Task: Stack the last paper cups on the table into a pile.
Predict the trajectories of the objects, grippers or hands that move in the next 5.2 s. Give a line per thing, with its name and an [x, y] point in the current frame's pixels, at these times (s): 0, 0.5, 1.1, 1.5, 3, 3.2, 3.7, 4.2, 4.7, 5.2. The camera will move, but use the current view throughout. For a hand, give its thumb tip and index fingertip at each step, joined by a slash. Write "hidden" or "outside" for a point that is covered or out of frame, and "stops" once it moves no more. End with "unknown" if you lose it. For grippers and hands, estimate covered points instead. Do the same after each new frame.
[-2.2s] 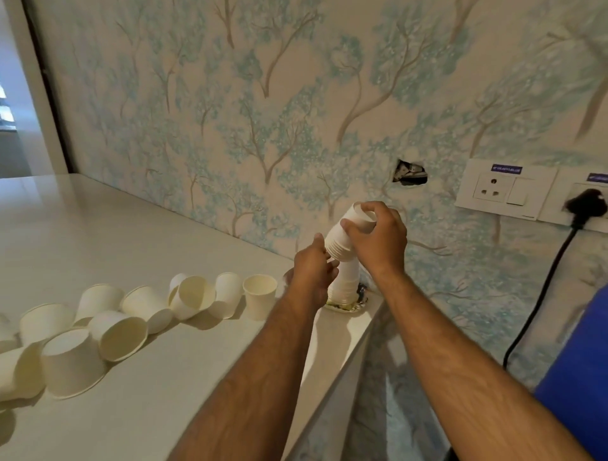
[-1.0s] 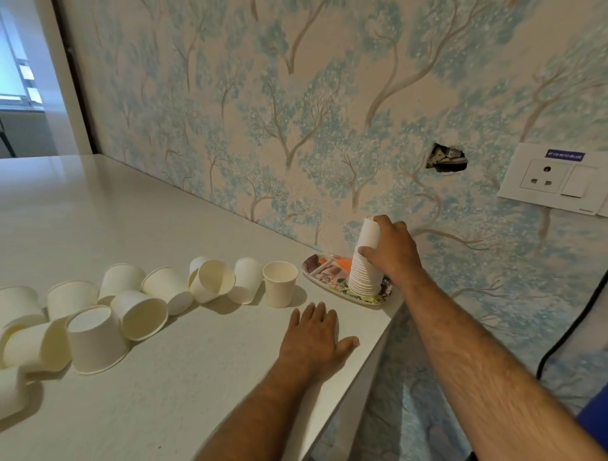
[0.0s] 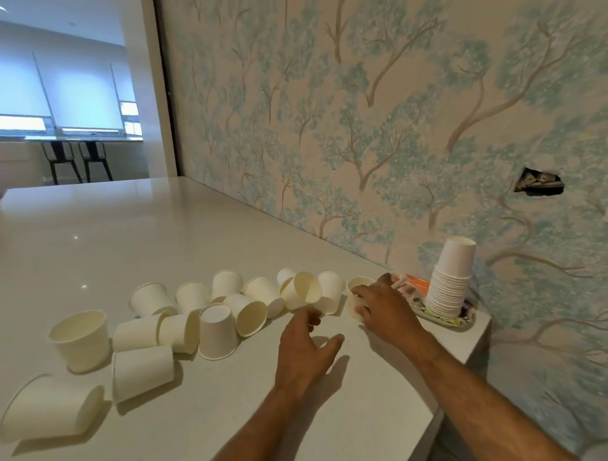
white paper cup: [358, 293] [326, 313] [310, 323] [310, 325] [282, 332] [283, 333] [279, 331] stops
white paper cup: [329, 292] [329, 292] [332, 290] [315, 282] [284, 317] hidden hidden hidden hidden hidden
white paper cup: [301, 291] [301, 291] [301, 291] [301, 291] [305, 281] [287, 311] [282, 311] [284, 312] hidden hidden
white paper cup: [286, 278] [286, 278] [286, 278] [286, 278] [286, 278] [286, 278] [289, 282] [303, 265] [281, 308] [282, 307]
left hand: [346, 335]/[323, 314] [354, 326]/[329, 302] [343, 338]/[303, 309] [340, 340]/[305, 312] [311, 348]/[277, 315] [312, 348]/[279, 317] [310, 342]/[273, 309] stops
right hand: [359, 306]/[353, 289] [327, 316]/[319, 303] [330, 285]/[332, 273] [331, 278]/[329, 263] [316, 263]/[307, 255] [290, 297]/[277, 291] [304, 295]/[293, 287] [320, 254]/[316, 246] [274, 296]/[267, 296] [257, 285]/[253, 265]

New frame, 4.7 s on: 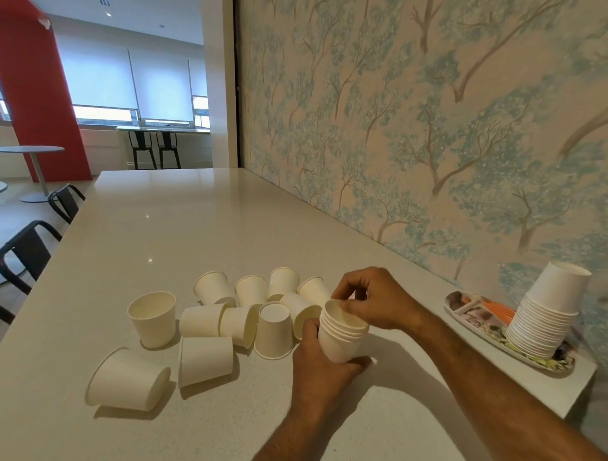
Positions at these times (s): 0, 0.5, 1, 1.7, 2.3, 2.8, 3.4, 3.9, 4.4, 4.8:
white paper cup: [340, 344] [340, 344] [341, 343] [338, 342] [337, 342] [340, 343] [334, 343] [316, 346] [314, 350] [314, 351]
white paper cup: [315, 291] [313, 290] [356, 280] [343, 310] [342, 309] [347, 311] hidden hidden hidden hidden
white paper cup: [301, 313] [301, 313] [301, 313] [301, 313] [299, 316] [372, 259] [339, 306] [321, 309] stops
white paper cup: [283, 282] [283, 282] [283, 282] [283, 282] [283, 282] [283, 282] [283, 282] [282, 285] [295, 283] [322, 260]
left hand: [375, 360]/[336, 316] [375, 362]/[340, 318] [373, 363]/[339, 323] [377, 355]/[334, 318] [375, 352]/[332, 314] [374, 358]/[336, 322] [373, 351]/[331, 316] [361, 358]/[318, 321] [355, 362]/[314, 323] [351, 363]/[315, 325]
right hand: [338, 304]/[331, 303] [316, 287]/[312, 265] [352, 262]/[357, 265] [376, 264]/[346, 278] [355, 274]/[312, 312] [384, 268]/[381, 252] [330, 289]/[322, 288] [286, 277]/[296, 257] [300, 279]/[300, 266] [346, 246]/[336, 234]

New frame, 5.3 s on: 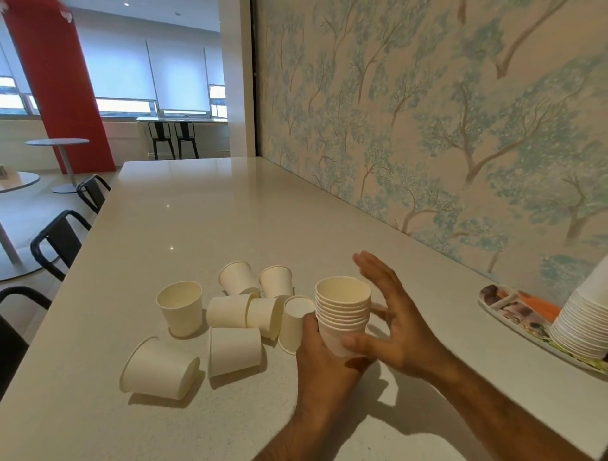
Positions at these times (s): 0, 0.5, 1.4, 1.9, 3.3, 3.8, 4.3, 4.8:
white paper cup: [342, 339] [374, 314] [361, 332] [353, 337] [352, 342] [351, 344] [361, 338] [384, 332]
white paper cup: [343, 293] [386, 275] [366, 297] hidden hidden hidden hidden hidden
white paper cup: [295, 322] [306, 298] [330, 245] [358, 274] [356, 296] hidden hidden hidden
white paper cup: [264, 316] [264, 316] [264, 316] [264, 316] [304, 286] [350, 294] [368, 292] [396, 284]
white paper cup: [276, 281] [276, 281] [276, 281] [276, 281] [276, 281] [276, 281] [276, 281] [351, 288]
left hand: [383, 340]/[343, 305] [361, 338]/[341, 283] [337, 266]/[303, 238] [366, 294]/[340, 266] [292, 261]/[287, 261] [325, 266]/[325, 265] [324, 271]/[313, 260] [363, 306]/[353, 266]
right hand: [342, 340]/[349, 263] [354, 317]/[385, 272] [341, 336]/[371, 293] [329, 338]/[360, 293] [332, 343]/[363, 298] [325, 349]/[356, 300] [338, 336]/[374, 295] [360, 322]/[400, 291]

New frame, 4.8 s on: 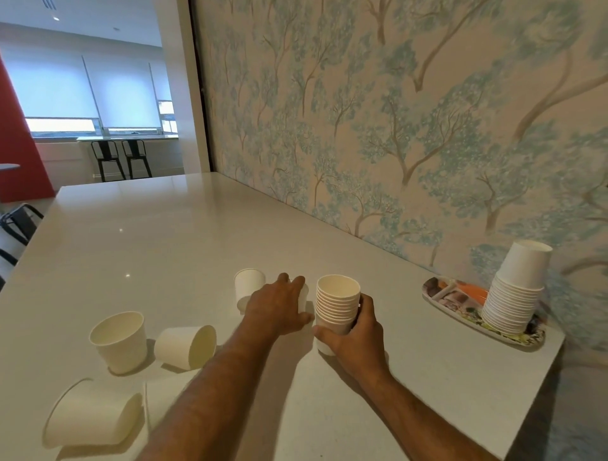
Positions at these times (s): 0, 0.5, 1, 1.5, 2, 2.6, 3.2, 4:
white paper cup: [333, 336] [332, 335] [324, 338] [322, 337] stops
white paper cup: [338, 288] [334, 288] [325, 290] hidden hidden hidden hidden hidden
white paper cup: [302, 297] [294, 312] [302, 254] [311, 283] [309, 278] [307, 280] hidden hidden
white paper cup: [250, 288] [250, 288] [250, 288] [250, 288] [233, 283] [294, 236] [314, 284] [309, 289]
white paper cup: [185, 347] [185, 347] [185, 347] [185, 347] [185, 347] [185, 347] [185, 347] [249, 274]
left hand: [314, 312]/[302, 275] [312, 315]/[297, 292] [320, 235]/[309, 248] [324, 263]/[306, 266] [250, 295]/[234, 259] [303, 222]/[298, 220] [311, 261]/[304, 267] [233, 256]/[235, 248]
right hand: [310, 329]/[346, 294] [309, 329]/[345, 292] [302, 337]/[334, 298] [297, 336]/[330, 298] [297, 334]/[328, 294] [294, 336]/[326, 296] stops

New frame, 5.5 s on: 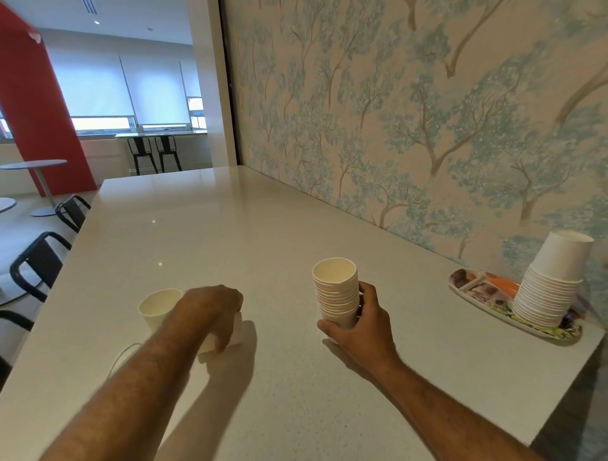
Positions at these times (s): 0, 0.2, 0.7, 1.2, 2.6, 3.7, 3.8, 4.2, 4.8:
white paper cup: [339, 323] [339, 324] [339, 325] [336, 324] [313, 339] stops
white paper cup: [224, 333] [246, 315] [332, 245] [346, 273] [306, 282] hidden hidden hidden hidden
white paper cup: [160, 307] [160, 307] [160, 307] [160, 307] [269, 238] [311, 279] stops
white paper cup: [124, 359] [124, 359] [124, 359] [124, 359] [124, 359] [124, 359] [138, 380] [149, 379] [267, 249]
left hand: [224, 339]/[234, 311] [251, 326]/[254, 285] [345, 259]/[330, 221] [382, 279]/[355, 237] [273, 234]/[267, 232] [185, 340]/[159, 303] [177, 354]/[148, 322] [185, 371]/[180, 316] [289, 251]/[283, 254]
right hand: [318, 325]/[349, 284] [318, 326]/[349, 285] [316, 325]/[346, 285] [314, 323]/[345, 285] [293, 345]/[320, 296] stops

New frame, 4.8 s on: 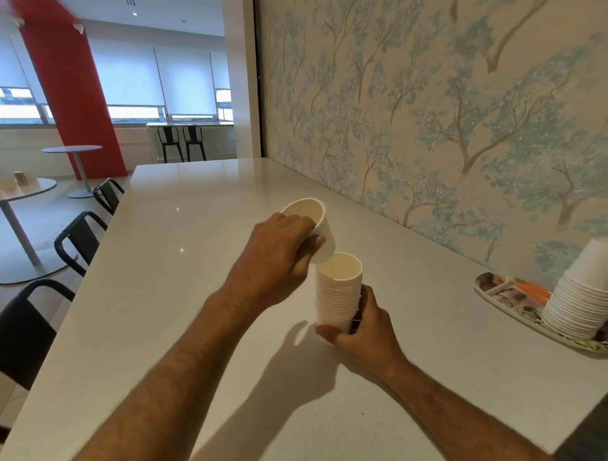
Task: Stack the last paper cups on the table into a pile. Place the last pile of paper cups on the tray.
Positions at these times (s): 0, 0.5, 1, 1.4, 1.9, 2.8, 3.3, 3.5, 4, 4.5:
white paper cup: [334, 327] [337, 324] [362, 303] [402, 283] [492, 222] [524, 239] [519, 241] [520, 239] [527, 245] [527, 245]
white paper cup: [310, 229] [349, 261] [343, 242] [348, 239] [444, 246] hidden hidden hidden hidden hidden
left hand: [319, 238]/[312, 242] [366, 279]/[345, 282] [360, 298]/[352, 242] [374, 261]/[341, 232] [444, 235]/[436, 258] [492, 229]/[520, 264] [506, 237]/[509, 263] [509, 249]/[493, 264] [512, 335]/[486, 284] outside/[605, 439]
right hand: [315, 330]/[344, 285] [316, 324]/[342, 286] [337, 312]/[364, 272] [390, 291]/[408, 269] [474, 224]/[498, 194] [507, 239]/[531, 216] [508, 247]/[531, 223] [505, 237]/[534, 210] [527, 314]/[586, 278] outside

